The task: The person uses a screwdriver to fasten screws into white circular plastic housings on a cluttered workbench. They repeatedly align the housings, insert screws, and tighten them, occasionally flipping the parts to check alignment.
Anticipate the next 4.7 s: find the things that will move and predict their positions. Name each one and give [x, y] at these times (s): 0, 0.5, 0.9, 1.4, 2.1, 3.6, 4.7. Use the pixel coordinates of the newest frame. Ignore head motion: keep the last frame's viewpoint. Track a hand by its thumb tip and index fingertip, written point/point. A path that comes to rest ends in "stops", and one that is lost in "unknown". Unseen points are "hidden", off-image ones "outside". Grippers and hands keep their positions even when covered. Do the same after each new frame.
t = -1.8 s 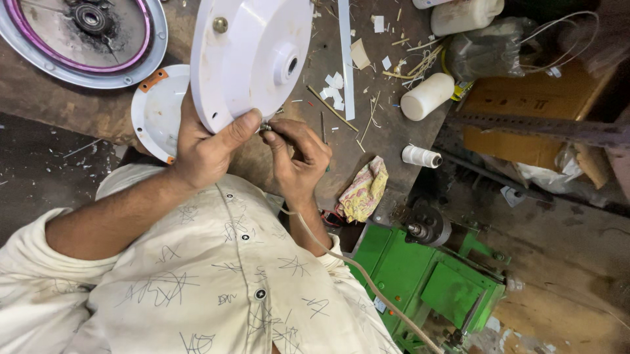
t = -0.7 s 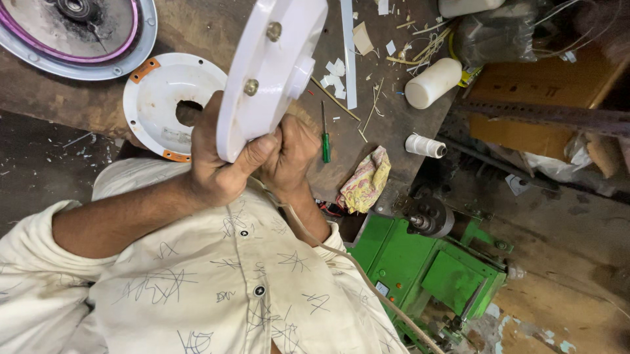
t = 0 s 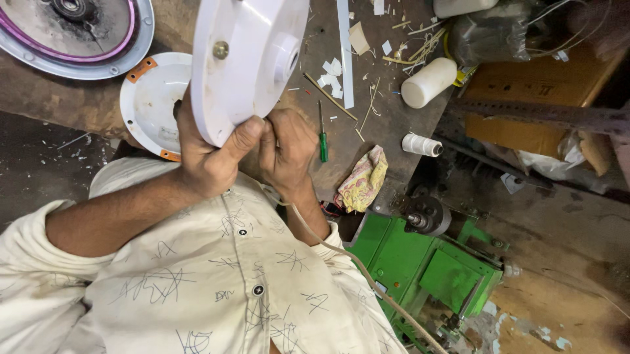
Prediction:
large white circular plastic housing: [248, 54] [233, 49] [216, 53] [185, 58] [229, 84] [197, 79] [155, 63]
small metal screw: hidden hidden [251, 140] [248, 132] hidden [199, 170] [216, 130]
small metal screw: hidden [286, 119] [294, 103] [278, 124] hidden hidden hidden
left hand: [253, 120]/[241, 92] [245, 116]/[243, 86] [234, 137]/[241, 97] [235, 142]/[238, 125] [252, 151]/[257, 127] [241, 142]/[246, 125] [207, 138]/[208, 114]
right hand: [262, 116]/[266, 113] [283, 123]/[284, 111] [289, 110]/[293, 93] [273, 131]/[286, 120] [278, 128]/[286, 118] [262, 117]/[271, 109] [232, 115]/[235, 120]

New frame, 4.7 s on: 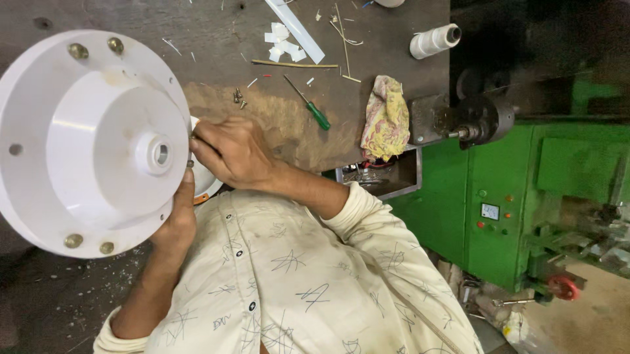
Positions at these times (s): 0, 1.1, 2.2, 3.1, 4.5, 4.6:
large white circular plastic housing: [100, 146] [155, 151] [91, 123] [47, 137] [54, 136] [58, 142]
green-handled screwdriver: [309, 104] [309, 104] [309, 104] [217, 139] [202, 144] [205, 147]
small metal screw: [190, 163] hidden [184, 149] [160, 158] hidden hidden
small metal screw: hidden hidden [187, 124] [162, 130] hidden hidden
left hand: [188, 174]/[174, 155] [194, 175]/[175, 155] [177, 159]/[155, 142] [156, 165]/[141, 150] [148, 169]/[137, 157] [151, 170]/[142, 160]
right hand: [191, 143]/[200, 144] [197, 134]/[202, 149] [229, 119]/[233, 109] [250, 156]/[222, 131] [224, 160]/[215, 146] [221, 162]/[213, 151]

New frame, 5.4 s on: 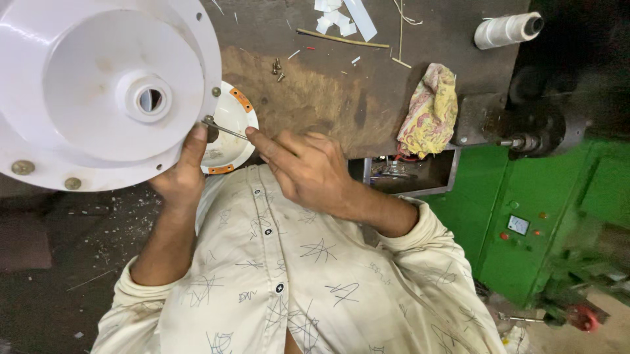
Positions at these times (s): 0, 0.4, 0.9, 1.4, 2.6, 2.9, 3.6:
large white circular plastic housing: [108, 84] [110, 86] [182, 107] [226, 123] [178, 91] [150, 94] [200, 89]
green-handled screwdriver: [249, 139] [253, 142] [269, 143] [273, 157] [253, 140] [263, 148] [261, 141]
left hand: [197, 131]/[169, 110] [201, 132]/[171, 111] [215, 138]/[200, 119] [219, 140]/[208, 122] [216, 132]/[192, 116] [214, 133]/[197, 119] [224, 134]/[204, 119]
right hand: [269, 157]/[250, 128] [281, 159]/[253, 131] [269, 144]/[254, 138] [265, 146]/[251, 142] [267, 156]/[256, 140] [268, 147]/[255, 142] [266, 146]/[257, 135]

